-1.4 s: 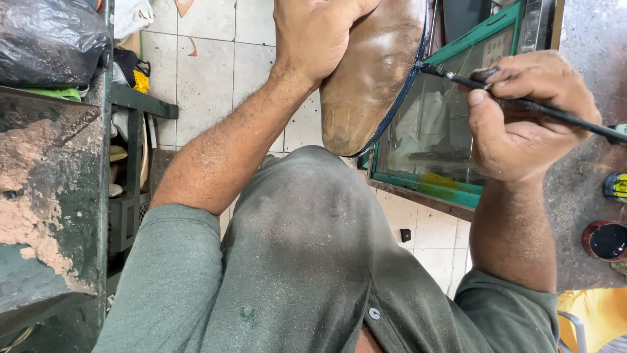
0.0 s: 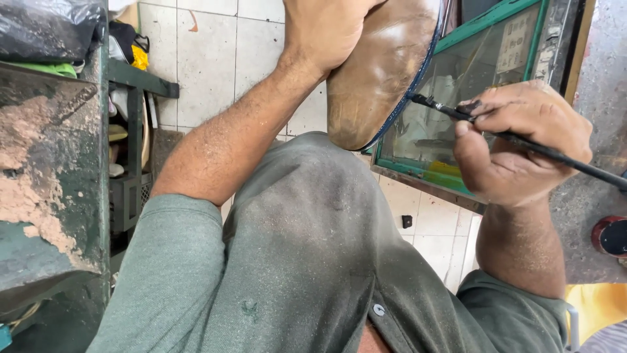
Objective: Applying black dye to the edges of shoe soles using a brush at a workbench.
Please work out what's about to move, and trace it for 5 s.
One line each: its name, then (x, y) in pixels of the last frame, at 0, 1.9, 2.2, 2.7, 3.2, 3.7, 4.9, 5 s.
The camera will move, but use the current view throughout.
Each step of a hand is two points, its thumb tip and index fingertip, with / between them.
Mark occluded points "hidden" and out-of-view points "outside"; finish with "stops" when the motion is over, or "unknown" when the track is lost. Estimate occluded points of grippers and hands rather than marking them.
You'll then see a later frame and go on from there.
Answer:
brown leather ankle boot: (384, 39) (381, 43) (378, 39) (373, 42) (351, 21) (348, 58) (347, 47) (350, 52)
long black paintbrush: (524, 143) (443, 203) (502, 176) (485, 184) (441, 110) (446, 95) (423, 120) (408, 121)
left hand: (369, 4)/(323, 11) (338, 10)/(320, 20) (299, 43)/(289, 49) (345, 11)/(337, 15) (345, 3)/(355, 9) (340, 44)/(355, 54) (343, 119)/(358, 47) (353, 112)/(360, 45)
right hand: (465, 120)/(479, 123) (404, 168)/(408, 174) (442, 142)/(454, 155) (437, 151)/(445, 165) (422, 116)/(430, 99) (383, 109)/(445, 77) (371, 147)/(401, 96) (364, 147)/(392, 97)

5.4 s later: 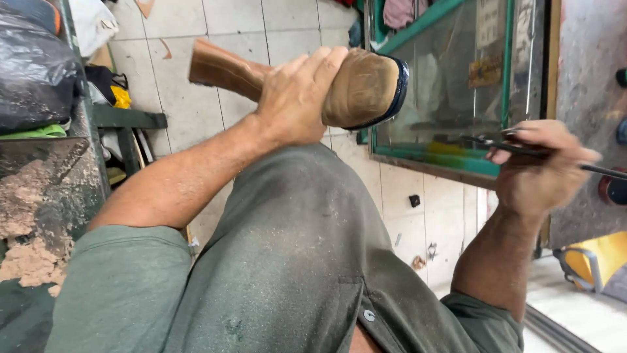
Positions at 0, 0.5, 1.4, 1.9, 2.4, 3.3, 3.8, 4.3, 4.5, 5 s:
brown leather ankle boot: (328, 88) (320, 86) (321, 89) (321, 94) (322, 95) (345, 102) (362, 134) (367, 131) stops
long black paintbrush: (554, 157) (545, 133) (538, 123) (538, 136) (534, 132) (487, 180) (586, 110) (596, 53) (587, 46) (577, 47)
left hand: (325, 114)/(343, 45) (343, 97)/(367, 62) (346, 105)/(369, 67) (344, 110)/(368, 70) (340, 119)/(366, 73) (342, 134)/(360, 61) (398, 130)/(382, 22) (392, 127)/(379, 24) stops
right hand: (565, 148)/(517, 136) (500, 122)/(519, 122) (480, 114)/(495, 113) (484, 125)/(494, 126) (480, 123)/(492, 128) (438, 150)/(444, 159) (514, 78)/(529, 80) (507, 28)/(530, 28) (493, 30)/(513, 31) (480, 45)/(494, 45)

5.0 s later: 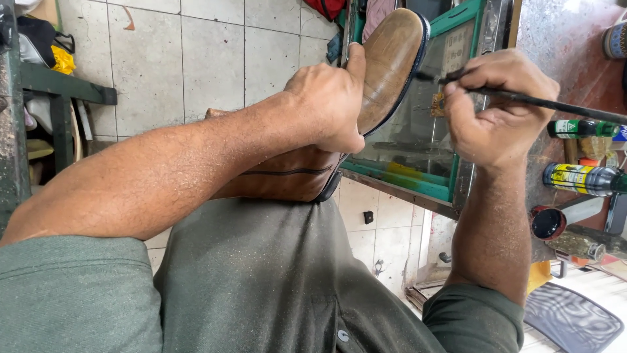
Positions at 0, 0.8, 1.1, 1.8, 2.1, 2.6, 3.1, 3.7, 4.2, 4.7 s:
brown leather ankle boot: (333, 142) (322, 146) (322, 147) (320, 147) (322, 143) (324, 144) (297, 109) (352, 136) (384, 157) (396, 166)
long black paintbrush: (529, 99) (504, 116) (498, 119) (492, 121) (509, 94) (517, 32) (618, 241) (577, 258) (549, 264) (542, 241)
left hand: (357, 141)/(359, 41) (353, 138)/(350, 43) (353, 141)/(349, 43) (351, 139)/(350, 42) (350, 140)/(351, 43) (351, 142)/(352, 48) (296, 125)/(309, 80) (381, 135)/(362, 94) (415, 144)/(396, 104) (439, 148)/(417, 102)
right hand: (450, 82)/(462, 84) (439, 98)/(443, 102) (434, 102)/(437, 104) (425, 102)/(429, 106) (442, 73)/(451, 77) (452, 23)/(455, 27) (589, 224)/(598, 221) (553, 242)/(559, 239) (535, 253)/(538, 252) unknown

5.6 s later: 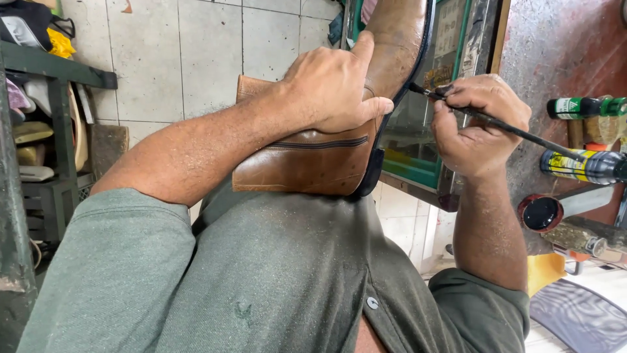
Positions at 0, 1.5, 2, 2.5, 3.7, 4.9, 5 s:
long black paintbrush: (498, 124) (533, 58) (497, 115) (484, 141) (482, 170) (489, 144) (495, 144)
left hand: (391, 105)/(366, 33) (390, 112)/(366, 42) (392, 105)/(365, 40) (392, 104)/(367, 38) (393, 98)/(372, 48) stops
right hand: (441, 100)/(447, 102) (465, 47)/(469, 48) (433, 101)/(444, 103) (419, 133)/(424, 138) (418, 167)/(426, 174) (440, 127)/(439, 134) (445, 123)/(446, 132)

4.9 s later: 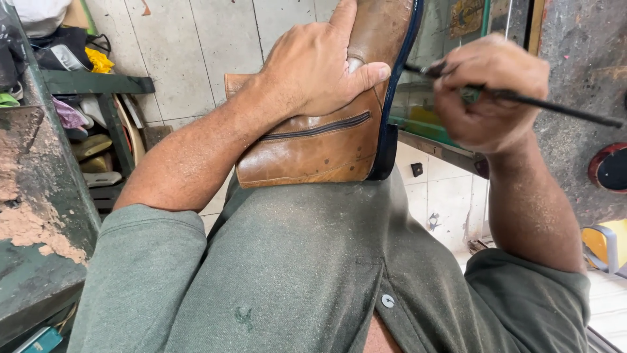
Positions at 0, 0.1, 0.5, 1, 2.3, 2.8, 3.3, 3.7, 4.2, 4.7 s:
brown leather ankle boot: (338, 108) (338, 108) (339, 108) (340, 102) (334, 104) (332, 109) (326, 108) (317, 103) (319, 105) (327, 108)
long black paintbrush: (514, 96) (521, 95) (531, 81) (563, 22) (508, 69) (498, 121) (495, 127) (479, 170) (491, 143) (483, 91)
left hand: (383, 67)/(349, 5) (385, 67)/outside (390, 69)/outside (392, 65)/outside (381, 61)/outside (373, 61)/outside (353, 51)/(332, 17) (332, 45)/(310, 36) (332, 46)/(305, 41) (349, 48)/(322, 15)
right hand: (446, 83)/(445, 93) (452, 77)/(453, 89) (462, 62)/(460, 70) (483, 17)/(489, 20) (429, 78)/(432, 86) (428, 128)/(437, 128) (423, 128)/(435, 132) (413, 158)/(424, 163) (417, 136)/(430, 139) (415, 97)/(425, 99)

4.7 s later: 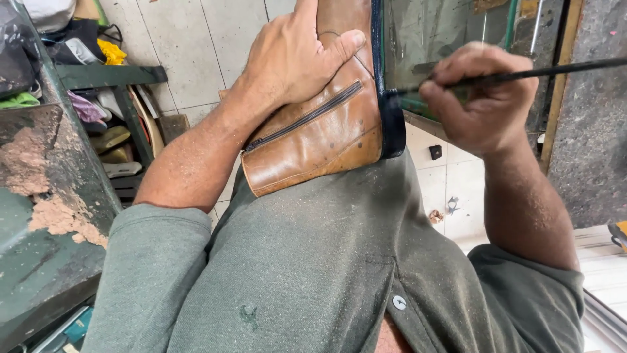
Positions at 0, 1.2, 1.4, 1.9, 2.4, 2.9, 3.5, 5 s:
brown leather ankle boot: (333, 100) (333, 96) (332, 93) (330, 91) (306, 85) (310, 100) (312, 85) (306, 67)
long black paintbrush: (507, 76) outside outside outside outside (491, 103) (499, 56) (478, 116)
left hand: (355, 34)/outside (369, 35)/outside (370, 34)/outside (365, 34)/outside (318, 22)/(284, 8) (301, 40)/(292, 61) (314, 16)/(289, 30) outside/(311, 20)
right hand: (430, 86)/(440, 87) outside outside outside unknown

